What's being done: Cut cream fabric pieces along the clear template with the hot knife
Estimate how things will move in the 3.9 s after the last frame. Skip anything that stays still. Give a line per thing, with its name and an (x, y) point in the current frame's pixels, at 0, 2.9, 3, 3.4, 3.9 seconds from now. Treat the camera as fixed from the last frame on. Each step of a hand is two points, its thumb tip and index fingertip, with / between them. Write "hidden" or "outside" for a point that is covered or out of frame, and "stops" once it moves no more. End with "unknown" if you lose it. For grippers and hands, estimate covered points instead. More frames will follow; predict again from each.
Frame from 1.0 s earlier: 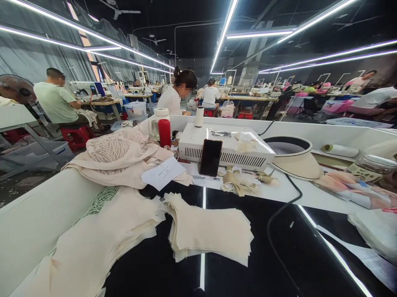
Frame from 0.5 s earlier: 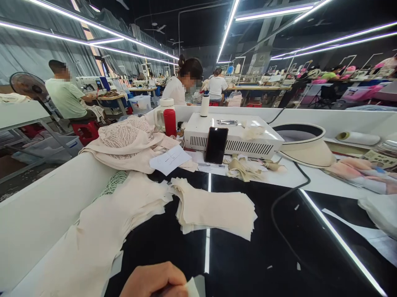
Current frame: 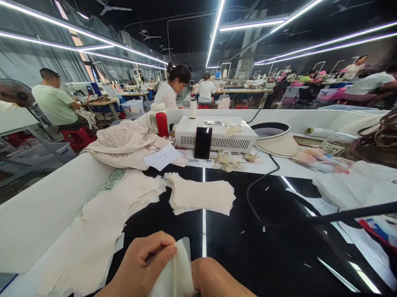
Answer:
black corded hot knife: hidden outside outside (357, 235) (314, 217)
clear template with cream fabric piece: (174, 276) (191, 292) (194, 292) outside outside
left hand: (175, 245)/(172, 261) outside outside (208, 273)/(215, 290) (208, 274)/(213, 295)

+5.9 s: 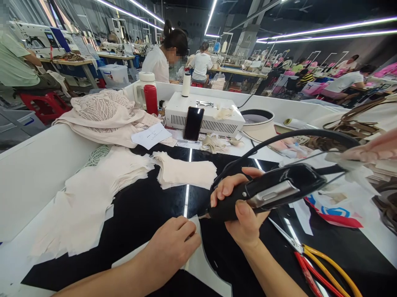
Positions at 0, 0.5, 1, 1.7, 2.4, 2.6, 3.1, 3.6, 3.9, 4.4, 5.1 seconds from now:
black corded hot knife: (268, 193) (265, 193) (264, 193) (260, 193) (264, 193) (258, 192) (257, 195) (291, 200) (323, 239) (320, 231) (326, 248)
clear template with cream fabric piece: (185, 254) (183, 255) (183, 256) (181, 257) (181, 257) (180, 257) (181, 261) (177, 243) (164, 238) (162, 238) (171, 242)
left hand: (188, 235)/(192, 246) (180, 239)/(192, 245) (187, 237)/(197, 234) (188, 236)/(197, 235) (188, 237)/(196, 237) (187, 236)/(196, 238) (186, 236)/(195, 241) (179, 225)/(190, 226) (193, 239)/(197, 246) (202, 258)/(211, 245) (221, 295)/(222, 287)
right hand: (238, 201)/(246, 173) (232, 203)/(242, 175) (231, 202)/(239, 176) (227, 199)/(236, 177) (226, 197)/(237, 175) (222, 196)/(233, 176) (218, 198)/(229, 178) (239, 202)/(253, 180) (266, 241)/(279, 207) (278, 235)/(296, 212) (292, 263)/(314, 238)

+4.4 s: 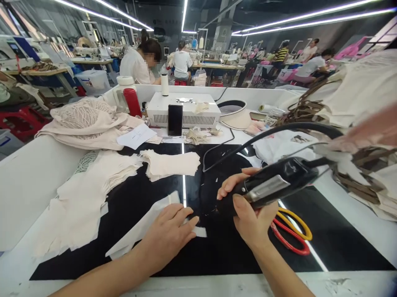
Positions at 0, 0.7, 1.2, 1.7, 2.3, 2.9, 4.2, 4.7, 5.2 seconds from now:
black corded hot knife: (264, 186) (275, 198) (272, 205) (267, 202) (259, 202) (268, 213) (240, 199) (251, 203) (252, 210)
left hand: (192, 233)/(197, 220) (204, 253)/(206, 248) (192, 242)/(198, 234) (193, 243)/(199, 233) (193, 242)/(199, 233) (193, 242)/(200, 232) (189, 243)/(195, 238) stops
right hand: (230, 192)/(243, 174) (237, 207)/(252, 188) (241, 217)/(244, 191) (231, 213)/(240, 190) (223, 207)/(234, 191) (228, 218)/(239, 199) (210, 208)/(219, 186) (220, 209)/(228, 190) (216, 219)/(225, 196)

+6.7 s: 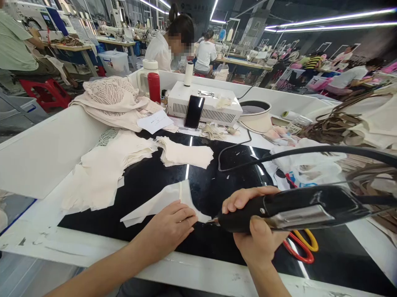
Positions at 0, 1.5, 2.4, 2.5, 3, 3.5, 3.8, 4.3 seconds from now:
black corded hot knife: (292, 212) (273, 178) (258, 176) (254, 175) (245, 176) (248, 174) (250, 182) (252, 190)
clear template with cream fabric piece: (167, 204) (183, 218) (177, 229) (176, 229) (176, 229) stops
left hand: (193, 226)/(200, 221) (184, 221)/(192, 223) (190, 219)/(194, 204) (189, 219)/(192, 205) (190, 218)/(195, 203) (190, 219)/(194, 204) (190, 219)/(199, 200) (189, 221)/(200, 198)
right hand: (250, 212)/(259, 192) (245, 178)/(255, 166) (230, 177)/(241, 164) (227, 177)/(238, 165) (220, 179)/(230, 166) (221, 177)/(231, 166) (223, 185)/(232, 172) (222, 192)/(231, 178)

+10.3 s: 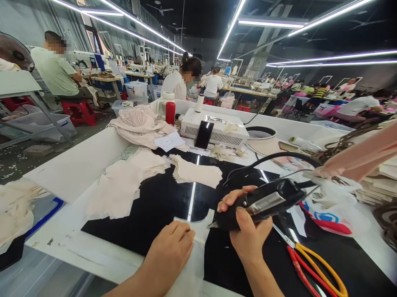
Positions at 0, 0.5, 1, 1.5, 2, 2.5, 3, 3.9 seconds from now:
black corded hot knife: (261, 205) (264, 208) (273, 214) (265, 203) (224, 182) (226, 184) (235, 191) (251, 199)
clear template with cream fabric piece: (187, 257) (173, 255) (174, 257) (174, 257) stops
left hand: (186, 237)/(195, 238) (183, 222)/(190, 222) (180, 221)/(188, 223) (178, 226)/(188, 222) (183, 226)/(188, 222) (183, 225)/(188, 221) (181, 223)/(188, 223) (186, 233)/(192, 232)
right hand: (236, 203)/(244, 192) (238, 208)/(245, 193) (245, 216)/(251, 199) (237, 205)/(244, 190) (203, 186)/(212, 176) (203, 187)/(212, 176) (209, 193)/(218, 181) (224, 202)/(232, 188)

